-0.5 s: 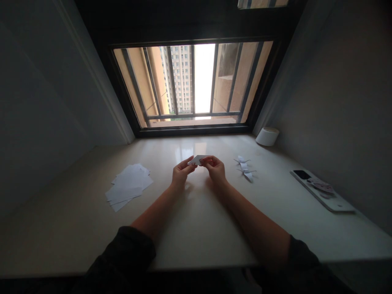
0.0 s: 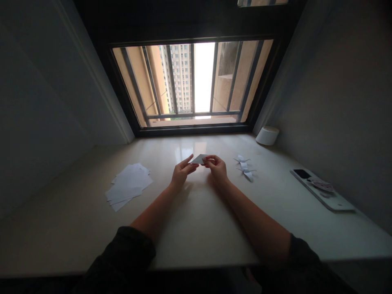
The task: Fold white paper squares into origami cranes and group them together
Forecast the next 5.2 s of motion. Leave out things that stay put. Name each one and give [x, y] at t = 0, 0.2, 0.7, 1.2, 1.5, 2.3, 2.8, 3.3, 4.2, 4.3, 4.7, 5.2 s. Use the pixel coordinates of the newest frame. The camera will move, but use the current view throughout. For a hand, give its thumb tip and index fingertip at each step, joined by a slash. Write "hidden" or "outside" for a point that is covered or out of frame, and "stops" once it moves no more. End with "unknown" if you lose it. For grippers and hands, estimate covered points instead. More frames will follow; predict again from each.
left hand: [196, 164]/[194, 155] [197, 164]/[197, 161] [197, 165]/[197, 168] [198, 164]/[198, 167] [197, 164]/[196, 167] [196, 165]/[190, 157] [192, 162]/[192, 158] [195, 166]/[195, 160] [195, 164]/[195, 163] [195, 164]/[195, 163] [192, 162]/[193, 160] [192, 162]/[193, 160]
right hand: [204, 158]/[207, 159] [202, 160]/[206, 160] [200, 163]/[207, 160] [202, 160]/[211, 160] [203, 159]/[210, 160] [199, 162]/[200, 161] [195, 167]/[195, 163] [199, 167]/[197, 162] [199, 165]/[198, 163] stops

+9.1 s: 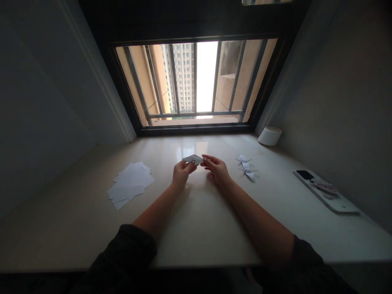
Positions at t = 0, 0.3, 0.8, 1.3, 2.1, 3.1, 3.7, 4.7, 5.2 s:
left hand: [195, 162]/[195, 158] [194, 160]/[193, 158] [192, 159]/[193, 158] [192, 159]/[191, 156] [196, 162]/[193, 156] [191, 159]/[191, 159] [192, 160]/[182, 151] [196, 165]/[197, 160] [196, 164]/[196, 160]
right hand: [205, 159]/[203, 156] [201, 161]/[200, 161] [202, 161]/[201, 162] [201, 161]/[200, 161] [200, 162]/[200, 164] [200, 162]/[199, 166] [202, 160]/[201, 157] [200, 165]/[200, 161] [200, 163]/[201, 161]

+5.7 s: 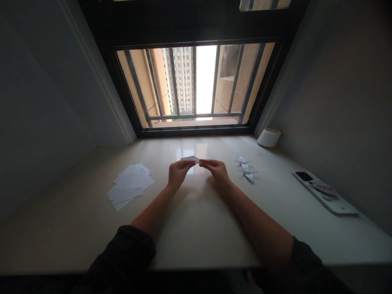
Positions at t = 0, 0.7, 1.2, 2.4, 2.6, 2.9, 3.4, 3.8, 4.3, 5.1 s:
left hand: [195, 164]/[195, 161] [194, 164]/[193, 161] [192, 162]/[191, 160] [191, 160]/[182, 159] [191, 161]/[181, 153] [196, 164]/[192, 157] [196, 164]/[194, 162] stops

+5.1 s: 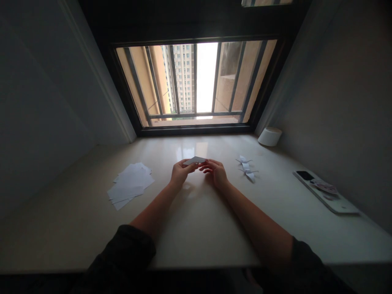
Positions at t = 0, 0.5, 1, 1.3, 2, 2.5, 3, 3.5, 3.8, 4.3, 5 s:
left hand: [198, 163]/[196, 161] [199, 166]/[196, 162] [196, 163]/[191, 154] [196, 164]/[196, 158] [194, 162]/[194, 158] [196, 164]/[195, 160] [195, 164]/[194, 162] [197, 165]/[196, 162] [196, 164]/[195, 162] [194, 162]/[192, 161] [194, 161]/[192, 159]
right hand: [207, 161]/[202, 164] [205, 158]/[202, 157] [199, 166]/[202, 159] [196, 167]/[200, 165] [199, 164]/[198, 157] [201, 162]/[200, 161] [201, 162]/[201, 161] [201, 163]/[200, 162] [201, 162]/[200, 160] stops

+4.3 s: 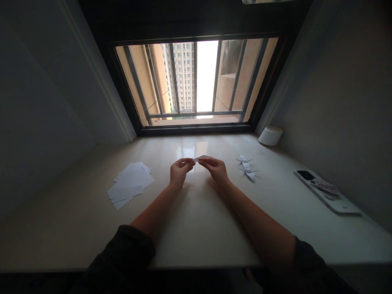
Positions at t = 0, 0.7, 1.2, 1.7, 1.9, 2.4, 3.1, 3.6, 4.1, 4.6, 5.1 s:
left hand: [194, 162]/[192, 160] [194, 161]/[192, 159] [194, 160]/[190, 154] [193, 159]/[190, 154] [191, 159]/[190, 154] [196, 161]/[195, 158] [196, 161]/[194, 159] [199, 165]/[199, 164] [200, 165]/[200, 169] stops
right hand: [201, 163]/[200, 159] [202, 161]/[202, 158] [202, 162]/[202, 158] [202, 162]/[202, 158] [201, 162]/[202, 159] [202, 162]/[203, 159] [202, 162]/[203, 157] [202, 162]/[210, 157] [200, 163]/[201, 163] [204, 159]/[201, 164] [201, 162]/[201, 167]

